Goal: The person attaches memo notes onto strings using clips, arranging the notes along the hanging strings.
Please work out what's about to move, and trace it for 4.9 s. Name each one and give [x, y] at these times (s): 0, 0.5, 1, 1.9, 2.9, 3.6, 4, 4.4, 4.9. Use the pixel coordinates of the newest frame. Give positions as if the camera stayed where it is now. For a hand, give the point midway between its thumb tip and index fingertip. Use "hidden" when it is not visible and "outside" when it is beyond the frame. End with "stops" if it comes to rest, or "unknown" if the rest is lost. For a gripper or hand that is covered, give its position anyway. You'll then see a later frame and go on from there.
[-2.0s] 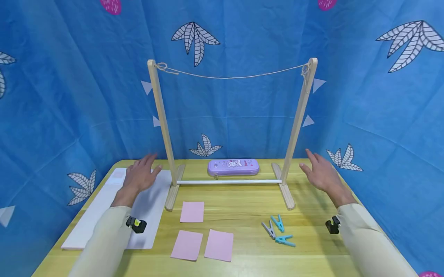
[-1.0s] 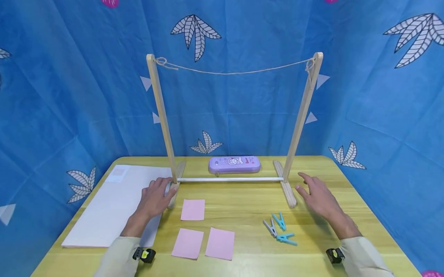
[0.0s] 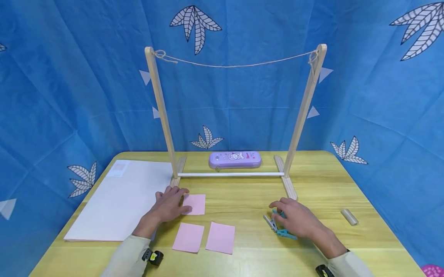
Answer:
pink memo note: [195, 204] [195, 204] [195, 203] [195, 197] [202, 159] [206, 130] [207, 117] [201, 105] [196, 96]
gray clothespin: [271, 223] [271, 223] [268, 221] [266, 206] [266, 129] [251, 91] [238, 76] [219, 65] [208, 60]
left hand: [192, 198] [193, 201] [192, 202] [191, 190] [194, 151] [197, 123] [197, 109] [192, 96] [185, 86]
right hand: [272, 211] [272, 217] [272, 219] [271, 206] [270, 127] [255, 86] [241, 70] [224, 60] [212, 55]

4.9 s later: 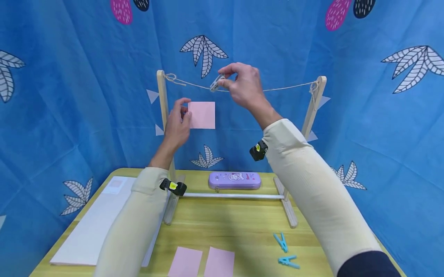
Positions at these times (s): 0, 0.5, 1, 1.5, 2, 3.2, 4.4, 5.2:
pink memo note: [202, 115] [203, 107] stops
gray clothespin: [216, 83] [209, 83] [205, 90] stops
left hand: [192, 105] [194, 97] [194, 95] [193, 98] [193, 108] [199, 156] [198, 197] [193, 249]
right hand: [220, 78] [212, 77] [205, 81] [204, 80] [209, 80] [237, 151] [259, 202] [272, 228]

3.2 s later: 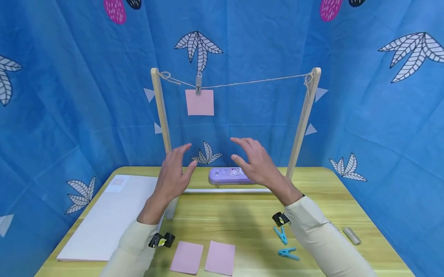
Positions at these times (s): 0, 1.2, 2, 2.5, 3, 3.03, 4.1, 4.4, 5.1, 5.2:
pink memo note: [187, 258] [187, 258] [187, 258] [187, 258] [187, 257] [187, 257] [188, 255] [187, 255] [192, 233] [194, 228]
turquoise clothespin: [282, 235] [282, 235] [282, 235] [280, 229] [281, 230] [281, 230] [281, 225] [280, 219] [281, 209] [280, 202]
left hand: [196, 152] [197, 193] [193, 243] [186, 252] [187, 252] [187, 252] [188, 241] [189, 244] [191, 222] [193, 217]
right hand: [233, 147] [257, 196] [271, 222] [277, 227] [277, 229] [278, 229] [279, 224] [278, 217] [277, 203] [277, 196]

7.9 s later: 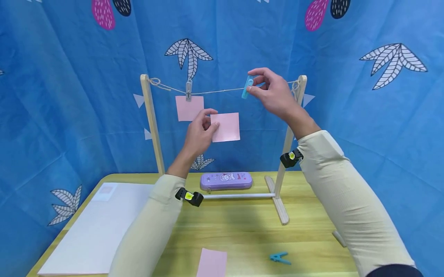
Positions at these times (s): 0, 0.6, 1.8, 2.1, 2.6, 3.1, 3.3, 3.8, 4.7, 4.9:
pink memo note: [225, 127] [225, 113] [226, 110] stops
turquoise clothespin: [248, 87] [231, 80] [225, 90] stops
left hand: [219, 117] [219, 104] [219, 99] [220, 99] [218, 101] [214, 112] [210, 120] [198, 145] [188, 178] [189, 186]
right hand: [250, 81] [232, 75] [226, 84] [226, 84] [227, 85] [236, 85] [242, 94] [250, 135] [267, 180] [270, 189]

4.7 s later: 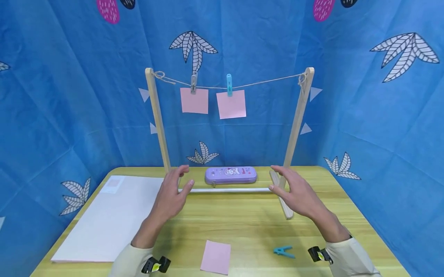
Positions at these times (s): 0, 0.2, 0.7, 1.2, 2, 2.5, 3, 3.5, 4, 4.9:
pink memo note: [216, 257] [216, 257] [216, 257] [216, 257] [216, 257] [216, 257] [218, 256] [218, 254] [223, 234] [236, 182]
turquoise clothespin: [283, 252] [283, 252] [283, 252] [283, 252] [283, 252] [283, 252] [284, 249] [282, 242] [280, 209] [286, 136]
left hand: [193, 172] [194, 180] [200, 196] [205, 210] [214, 234] [216, 245] [215, 247] [215, 242] [219, 224] [230, 177]
right hand: [271, 175] [275, 183] [278, 203] [278, 220] [283, 244] [288, 249] [288, 249] [288, 242] [284, 207] [292, 132]

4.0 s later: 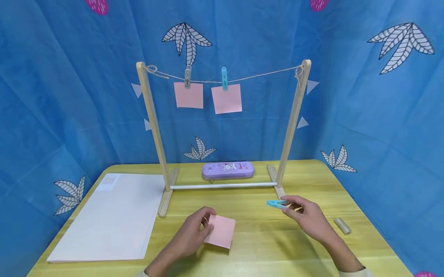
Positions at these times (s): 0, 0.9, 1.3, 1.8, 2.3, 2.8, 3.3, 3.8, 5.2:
pink memo note: [221, 231] [233, 178] [241, 151] [250, 127] [259, 110] [261, 100] [261, 98] [260, 95] [259, 93]
turquoise clothespin: [277, 204] [283, 131] [285, 103] [279, 79] [277, 67] [272, 64] [264, 70] [262, 74] [262, 76]
left hand: [216, 220] [226, 173] [234, 146] [241, 118] [250, 101] [252, 92] [253, 89] stops
right hand: [281, 202] [288, 127] [289, 97] [284, 72] [280, 59] [272, 56] [264, 61] [261, 67] [263, 68]

